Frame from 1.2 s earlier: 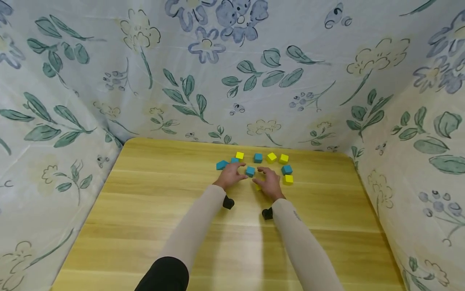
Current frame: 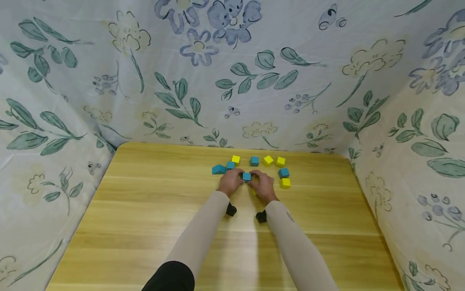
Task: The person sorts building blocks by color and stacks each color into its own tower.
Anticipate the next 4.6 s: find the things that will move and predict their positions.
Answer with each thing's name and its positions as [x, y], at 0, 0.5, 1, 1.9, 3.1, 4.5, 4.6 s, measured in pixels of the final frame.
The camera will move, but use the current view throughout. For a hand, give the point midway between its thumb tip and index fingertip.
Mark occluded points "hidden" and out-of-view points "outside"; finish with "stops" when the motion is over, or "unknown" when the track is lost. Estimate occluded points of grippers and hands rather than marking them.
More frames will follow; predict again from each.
blue cube: [246, 176] [243, 177] [230, 182] [197, 198] [194, 200] stops
left hand: [248, 177] [245, 177] [232, 181] [199, 198] stops
right hand: [253, 177] [249, 177] [236, 182] [203, 199] [201, 201] [235, 167] [234, 166]

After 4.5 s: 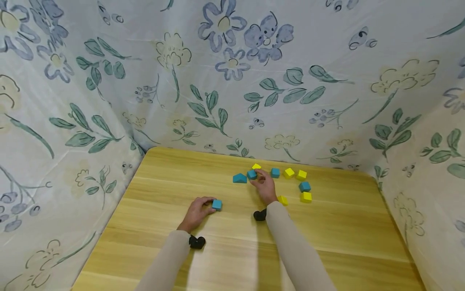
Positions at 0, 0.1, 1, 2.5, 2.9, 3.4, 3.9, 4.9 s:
blue cube: [251, 174] [252, 174] [252, 177] [237, 196] [229, 202] [226, 206] stops
right hand: [256, 176] [255, 175] [257, 177] [242, 197] [233, 205] [230, 208] stops

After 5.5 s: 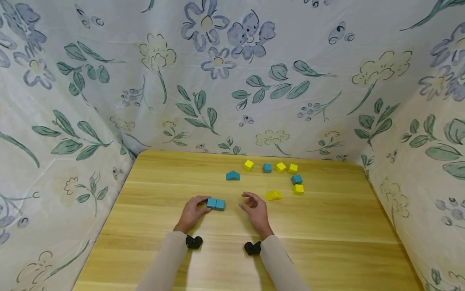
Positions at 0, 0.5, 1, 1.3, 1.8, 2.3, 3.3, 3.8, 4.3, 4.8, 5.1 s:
blue cube: [296, 179] [296, 179] [296, 179] [297, 179] [296, 180] [297, 180] [291, 179] [272, 184] [247, 190] [230, 192] [221, 194]
right hand: [245, 199] [289, 187] [305, 180] [303, 180] [302, 181] [302, 181] [297, 179] [277, 185] [251, 191] [234, 193] [225, 195]

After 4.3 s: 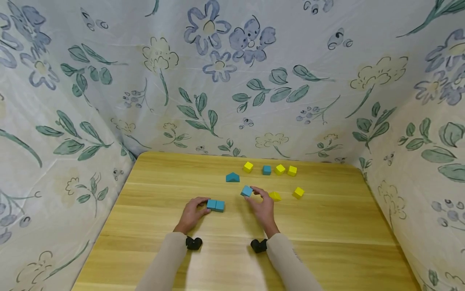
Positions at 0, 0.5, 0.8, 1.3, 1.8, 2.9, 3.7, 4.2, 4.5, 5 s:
blue cube: [247, 192] [230, 194] [221, 195] [216, 198] [212, 199] stops
right hand: [251, 192] [234, 194] [225, 196] [218, 199] [216, 200] [215, 203] [214, 203] [226, 197] [245, 192] [271, 175]

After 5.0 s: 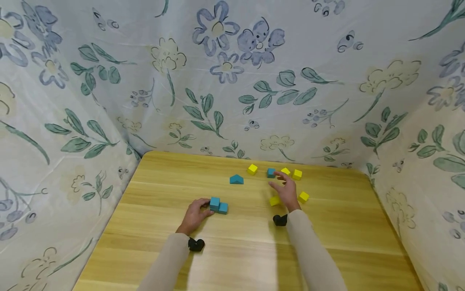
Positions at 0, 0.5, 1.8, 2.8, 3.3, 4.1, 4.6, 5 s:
blue cube: [271, 173] [271, 172] [268, 175] [266, 176] [257, 183] [239, 198] [232, 200] [228, 202]
right hand: [276, 178] [277, 172] [273, 177] [270, 177] [262, 184] [243, 199] [235, 200] [231, 202]

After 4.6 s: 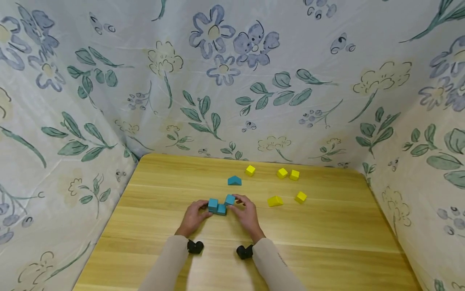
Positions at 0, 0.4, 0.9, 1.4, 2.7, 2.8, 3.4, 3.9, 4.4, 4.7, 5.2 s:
blue cube: [230, 200] [226, 203] [222, 205] stops
right hand: [233, 201] [229, 203] [226, 205] [225, 205] [239, 203] [241, 201] [243, 185] [240, 181] stops

